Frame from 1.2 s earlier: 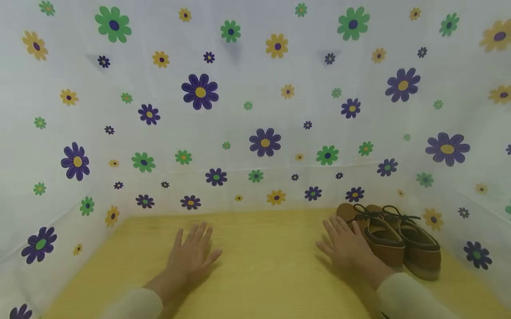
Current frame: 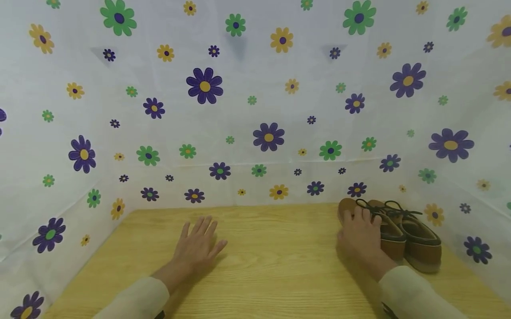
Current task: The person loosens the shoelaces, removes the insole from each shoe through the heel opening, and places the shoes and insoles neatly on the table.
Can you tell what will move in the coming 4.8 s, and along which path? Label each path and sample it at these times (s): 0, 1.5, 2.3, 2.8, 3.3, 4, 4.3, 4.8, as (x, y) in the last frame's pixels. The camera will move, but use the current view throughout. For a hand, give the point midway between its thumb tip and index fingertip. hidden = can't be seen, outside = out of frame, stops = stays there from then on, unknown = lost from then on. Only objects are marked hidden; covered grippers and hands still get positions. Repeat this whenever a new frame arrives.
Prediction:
brown lace-up shoe: (375, 229) (365, 227) (363, 226) (360, 226) (356, 225) (348, 225) (342, 225) (332, 226)
left hand: (215, 226) (229, 228) (238, 228) unknown
right hand: (332, 218) (348, 220) (345, 221) (343, 222) (339, 222) (331, 224) (327, 225) (318, 226)

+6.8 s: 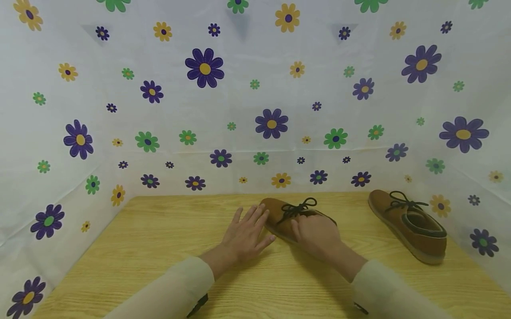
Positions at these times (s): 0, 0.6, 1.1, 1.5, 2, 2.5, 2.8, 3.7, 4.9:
brown lace-up shoe: (299, 224) (291, 227) (287, 228) (286, 228) (287, 229) (287, 236) (278, 242) stops
left hand: (262, 219) (267, 217) (271, 217) (271, 217) (269, 217) (261, 218) (255, 219) (252, 227) (253, 226)
right hand: (289, 224) (281, 226) (280, 227) (279, 225) (294, 211) (291, 218) (286, 229) (288, 231) (292, 232)

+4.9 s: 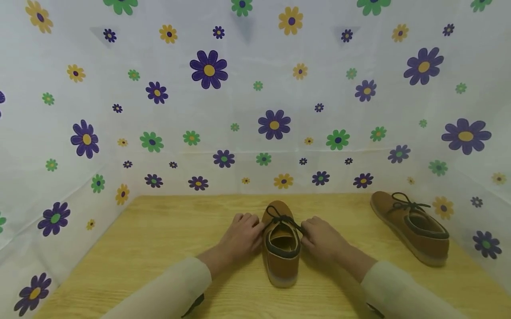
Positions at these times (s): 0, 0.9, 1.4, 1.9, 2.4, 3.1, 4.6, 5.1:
left hand: (255, 226) (254, 226) (254, 227) (253, 228) (252, 229) (251, 231) (248, 236) (246, 238)

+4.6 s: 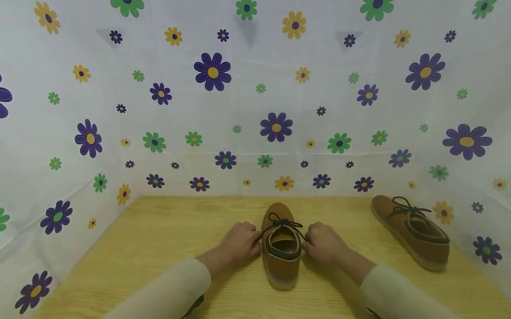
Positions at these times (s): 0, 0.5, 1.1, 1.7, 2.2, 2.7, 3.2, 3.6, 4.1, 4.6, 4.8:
left hand: (249, 237) (247, 239) (257, 224) (256, 226) stops
right hand: (298, 239) (296, 242) (289, 224) (288, 226) (289, 226) stops

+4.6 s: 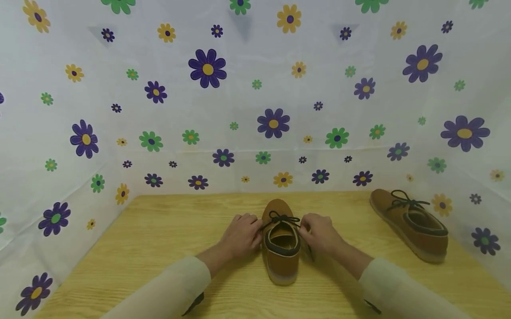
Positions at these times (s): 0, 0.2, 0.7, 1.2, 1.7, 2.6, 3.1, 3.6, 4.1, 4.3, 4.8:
right hand: (291, 225) (291, 225) (292, 227) (293, 227) (293, 227) (294, 230) (295, 230) (295, 232) (296, 234) (297, 233) (289, 225)

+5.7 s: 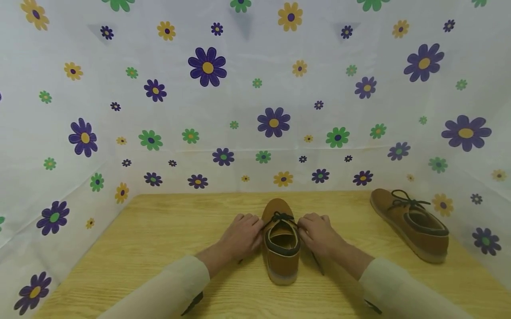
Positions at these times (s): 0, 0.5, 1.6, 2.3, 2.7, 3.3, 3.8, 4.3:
left hand: (254, 225) (253, 226) (251, 227) (251, 227) (250, 229) (248, 232) stops

